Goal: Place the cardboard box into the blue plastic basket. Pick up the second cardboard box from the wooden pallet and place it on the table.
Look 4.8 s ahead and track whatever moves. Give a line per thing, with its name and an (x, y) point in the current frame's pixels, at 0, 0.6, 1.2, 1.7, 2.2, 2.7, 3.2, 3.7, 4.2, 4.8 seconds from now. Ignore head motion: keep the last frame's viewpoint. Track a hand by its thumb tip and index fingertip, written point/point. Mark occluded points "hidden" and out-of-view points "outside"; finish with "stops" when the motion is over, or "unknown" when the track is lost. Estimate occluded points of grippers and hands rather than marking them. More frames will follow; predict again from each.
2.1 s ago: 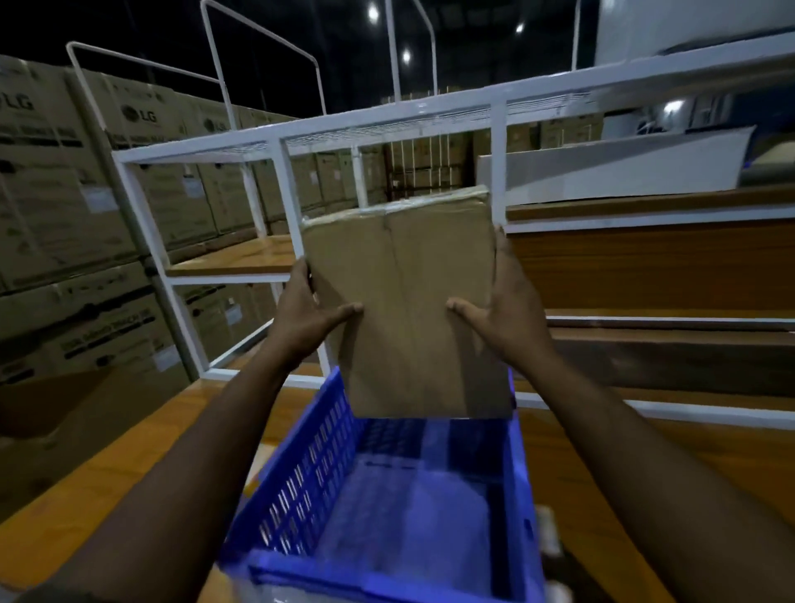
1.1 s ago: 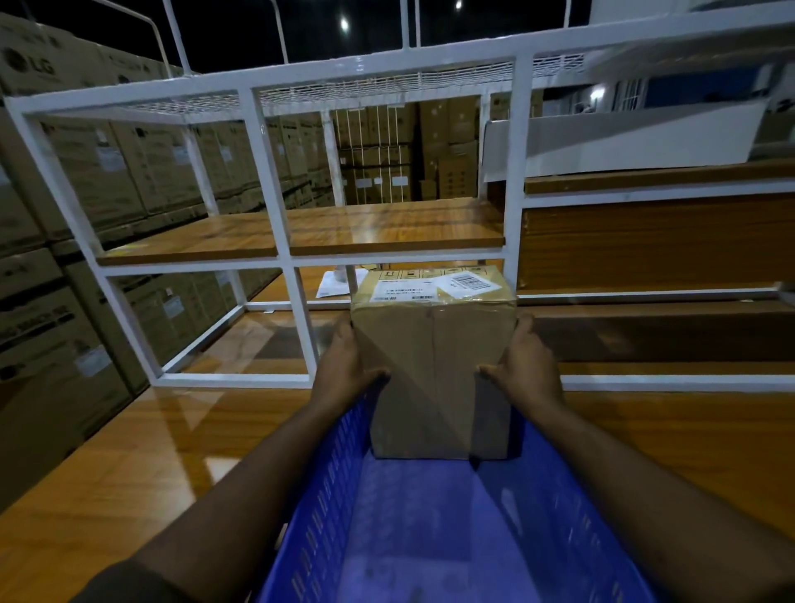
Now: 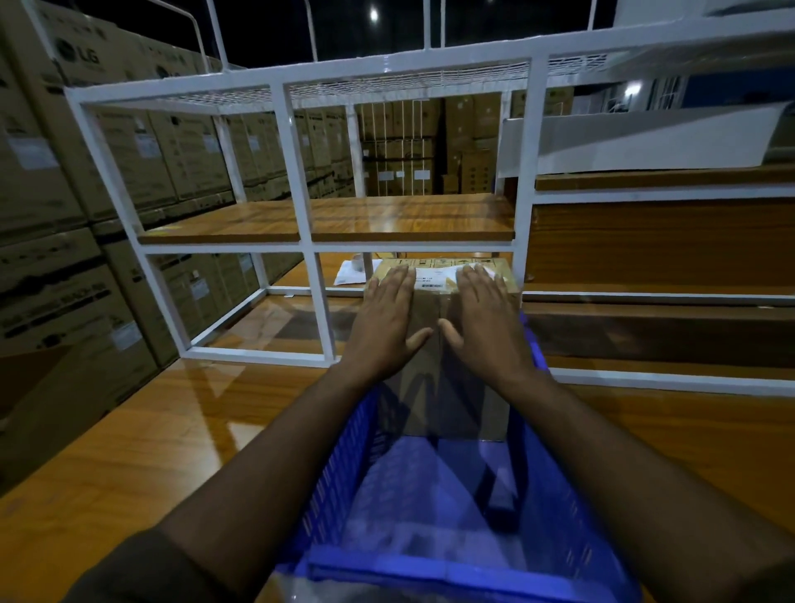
left hand: (432, 326)/(410, 267) (273, 451)/(211, 387) unknown
right hand: (440, 318)/(462, 268) (277, 449)/(291, 383) outside unknown

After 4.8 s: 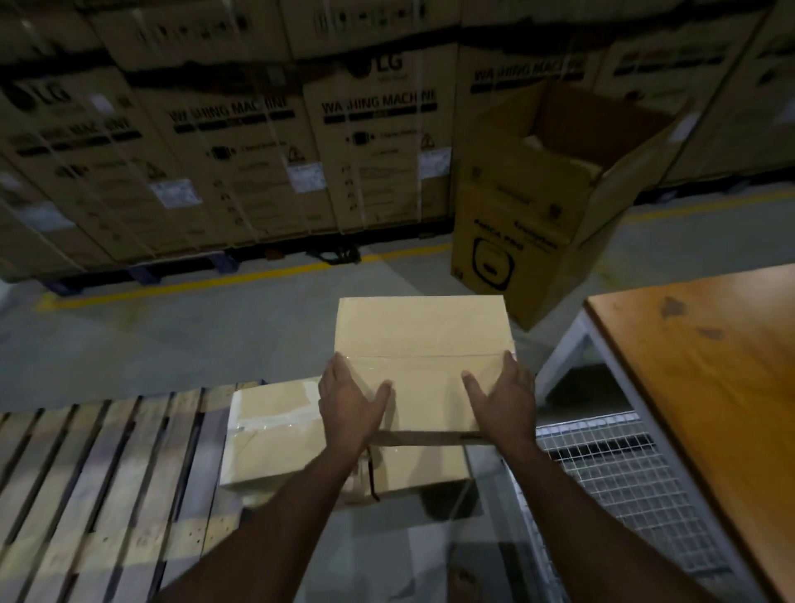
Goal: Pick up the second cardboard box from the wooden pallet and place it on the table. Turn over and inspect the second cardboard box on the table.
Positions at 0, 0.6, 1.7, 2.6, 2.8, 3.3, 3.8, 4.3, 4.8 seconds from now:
tan PICO cardboard box: (425, 367) (441, 463) hidden hidden hidden hidden hidden hidden hidden
left hand: (386, 381)/(338, 359) outside/(261, 469) unknown
right hand: (466, 372)/(508, 355) outside unknown

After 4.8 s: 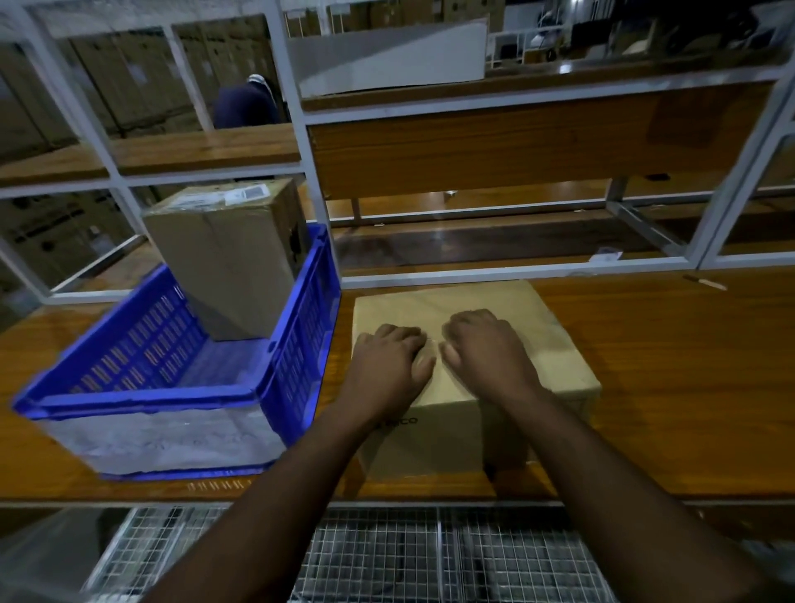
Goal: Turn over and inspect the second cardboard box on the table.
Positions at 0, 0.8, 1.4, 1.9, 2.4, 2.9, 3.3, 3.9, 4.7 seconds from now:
tan PICO cardboard box: (457, 373) (457, 373) (454, 377) (450, 344) (438, 341) stops
left hand: (433, 351)/(426, 331) (421, 331)/(400, 302) (403, 329)/(361, 306) (391, 320)/(325, 267) (410, 324)/(380, 291) (424, 303)/(406, 292) (419, 285)/(417, 266) (406, 285)/(381, 257) (393, 286)/(343, 260)
right hand: (442, 338)/(447, 329) (482, 316)/(491, 312) (495, 314)/(528, 308) (502, 308)/(584, 254) (482, 304)/(516, 284) (459, 289)/(471, 297) (434, 278)/(441, 273) (456, 273)/(480, 278) (479, 270)/(520, 251)

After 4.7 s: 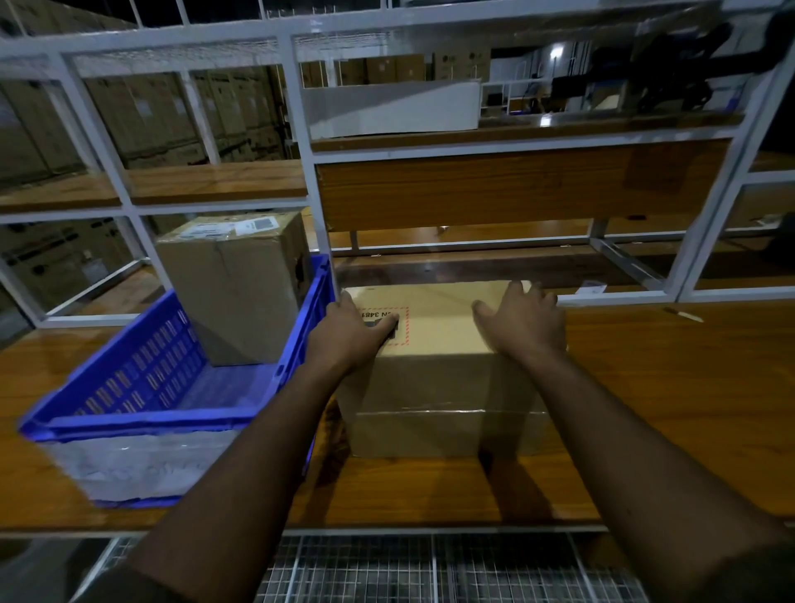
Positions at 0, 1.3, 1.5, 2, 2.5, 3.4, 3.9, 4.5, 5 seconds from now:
tan PICO cardboard box: (442, 366) (452, 395) (454, 396) (453, 396) (453, 396) (455, 395) (451, 377) stops
left hand: (398, 313)/(349, 288) (429, 382)/(416, 371) (423, 373)/(412, 377) (425, 362)/(423, 349) (426, 353)/(402, 327) (408, 350)/(356, 321) (406, 377)/(323, 315) (440, 358)/(399, 318) (430, 328)/(426, 321)
right hand: (478, 300)/(515, 283) (476, 367)/(485, 371) (476, 356)/(487, 366) (465, 352)/(465, 355) (447, 343)/(466, 327) (493, 343)/(522, 329) (522, 332)/(575, 300) (490, 322)/(499, 335) (435, 323)/(442, 337)

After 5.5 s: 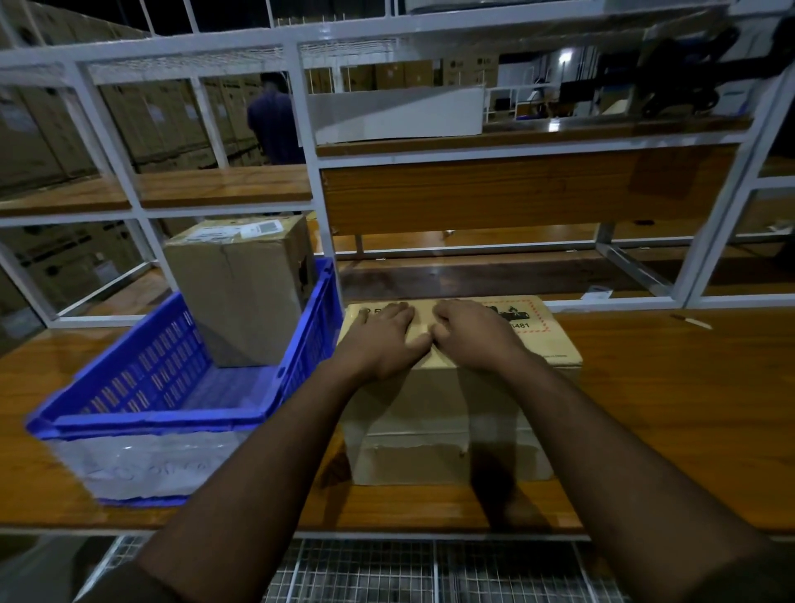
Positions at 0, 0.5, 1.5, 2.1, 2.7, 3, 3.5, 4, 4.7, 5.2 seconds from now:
tan PICO cardboard box: (452, 387) (452, 387) (448, 388) (457, 354) (451, 351) (426, 359) (421, 358) (422, 358) (424, 337) (441, 320)
left hand: (427, 331)/(411, 303) (416, 328)/(390, 303) (371, 332)/(362, 318) (369, 334)/(350, 329) (364, 314)/(375, 296) (371, 299)/(371, 273) (389, 310)/(373, 282) (388, 320)/(354, 273) (371, 415)/(359, 390) (362, 291)/(351, 270)
right hand: (433, 323)/(440, 324) (450, 317)/(474, 294) (534, 329)/(536, 329) (524, 281)/(549, 268) (380, 308)/(392, 254) (386, 322)/(401, 278) (404, 314)/(442, 278) (420, 318)/(452, 279) (477, 418)/(491, 395) (519, 268)/(548, 237)

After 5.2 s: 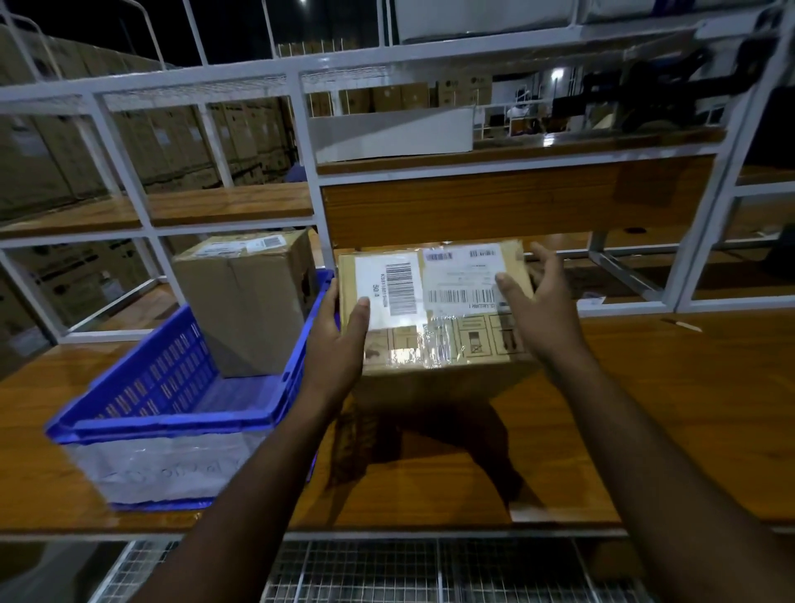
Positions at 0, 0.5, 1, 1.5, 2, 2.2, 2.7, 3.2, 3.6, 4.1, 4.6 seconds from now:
tan PICO cardboard box: (435, 323) (421, 345) (419, 342) (430, 338) (482, 323) (499, 319) (486, 333) (450, 331) (432, 310) (429, 328) (416, 331)
left hand: (360, 297)/(350, 278) (393, 305)/(375, 267) (414, 317)/(391, 272) (349, 285)/(353, 278) (383, 349)/(376, 373) (393, 362)/(405, 370) (374, 329)/(379, 329) (360, 328)/(349, 320) (357, 302)/(341, 293) (366, 290)/(360, 294) (372, 308)/(367, 303)
right hand: (504, 273)/(530, 244) (447, 291)/(450, 285) (428, 282)/(433, 282) (447, 291)/(446, 279) (570, 300)/(554, 279) (607, 301)/(591, 283) (606, 318)/(581, 317) (545, 299)/(525, 307) (509, 285)/(503, 298) (497, 265)/(485, 288) (468, 291)/(465, 305)

